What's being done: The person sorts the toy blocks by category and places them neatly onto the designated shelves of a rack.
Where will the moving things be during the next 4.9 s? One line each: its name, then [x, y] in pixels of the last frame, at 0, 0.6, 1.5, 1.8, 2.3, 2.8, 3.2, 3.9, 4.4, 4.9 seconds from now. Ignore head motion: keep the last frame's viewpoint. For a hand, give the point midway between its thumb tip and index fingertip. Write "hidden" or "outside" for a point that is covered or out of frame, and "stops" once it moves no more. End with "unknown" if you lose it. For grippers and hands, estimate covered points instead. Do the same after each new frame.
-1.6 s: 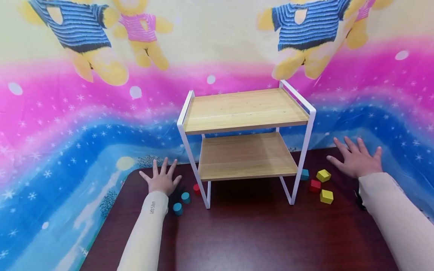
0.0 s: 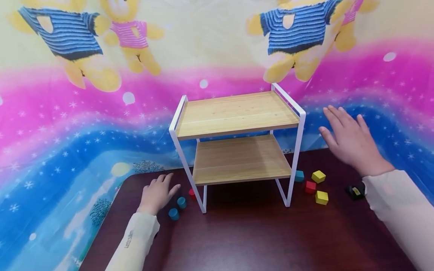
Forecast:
teal cylinder block: [174, 215] [174, 215] [174, 215] [174, 215] [174, 214] [173, 213] [174, 213] [177, 206] [179, 205] [185, 203]
left hand: [176, 181] [173, 196] [181, 211] [181, 214] [178, 216] [178, 216] [179, 214] [179, 207] [183, 206] [190, 203]
right hand: [325, 119] [323, 109] [303, 104] [300, 103] [292, 108] unknown

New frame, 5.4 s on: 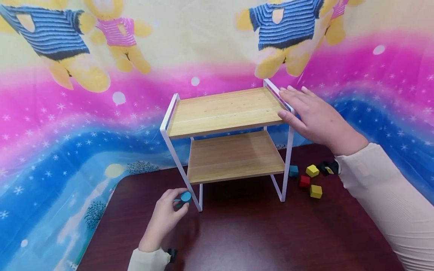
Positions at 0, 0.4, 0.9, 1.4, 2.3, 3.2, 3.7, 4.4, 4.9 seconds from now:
teal cylinder block: [186, 198] [189, 197] [193, 192] [204, 185] [208, 166] [213, 150] [220, 141] [232, 128] [238, 120]
left hand: [190, 198] [193, 197] [197, 192] [208, 186] [214, 166] [219, 150] [225, 141] [238, 127] [243, 118]

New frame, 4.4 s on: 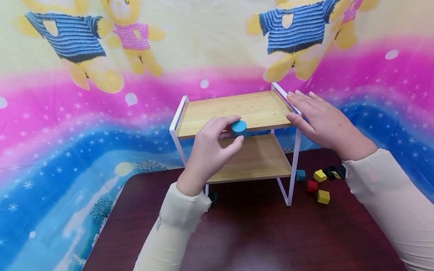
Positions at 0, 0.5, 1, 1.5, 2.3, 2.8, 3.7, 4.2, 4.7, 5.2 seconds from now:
teal cylinder block: [239, 129] [244, 122] [250, 116] [258, 115] [269, 113] [276, 112] stops
left hand: [244, 129] [250, 121] [255, 114] [263, 113] [275, 110] [283, 111] [281, 112] [279, 111] [277, 112] [271, 118]

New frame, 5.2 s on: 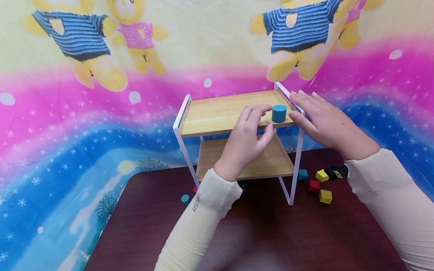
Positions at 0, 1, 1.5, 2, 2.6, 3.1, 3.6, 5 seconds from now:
left hand: [275, 116] [256, 129] [241, 137] [224, 145] [209, 154] [188, 164] [182, 166] [179, 183]

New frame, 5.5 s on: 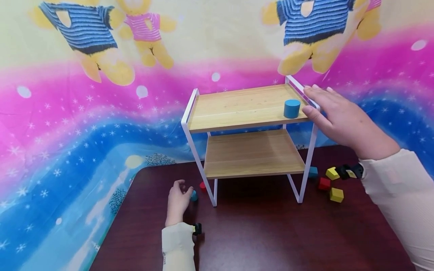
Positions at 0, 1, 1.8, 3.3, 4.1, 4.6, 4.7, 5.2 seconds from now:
teal cylinder block: [195, 196] [192, 195] [193, 195] [192, 189] [190, 184] [189, 182] stops
left hand: [189, 185] [195, 192] [198, 195] [197, 189] [195, 183] [194, 181] [194, 180] [193, 178]

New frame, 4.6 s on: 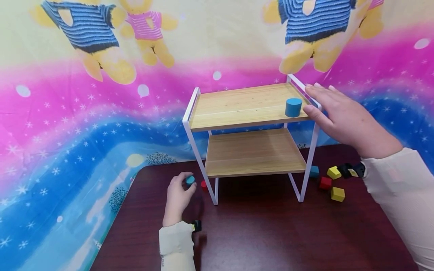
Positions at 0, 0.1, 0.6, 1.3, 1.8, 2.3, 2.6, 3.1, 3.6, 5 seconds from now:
teal cylinder block: [191, 181] [190, 180] [189, 178] [188, 176] [189, 175] [194, 174] [195, 174] [200, 174] [203, 172] [216, 172]
left hand: [195, 180] [195, 179] [194, 176] [194, 174] [196, 174] [200, 173] [201, 173] [207, 173] [210, 171] [222, 170]

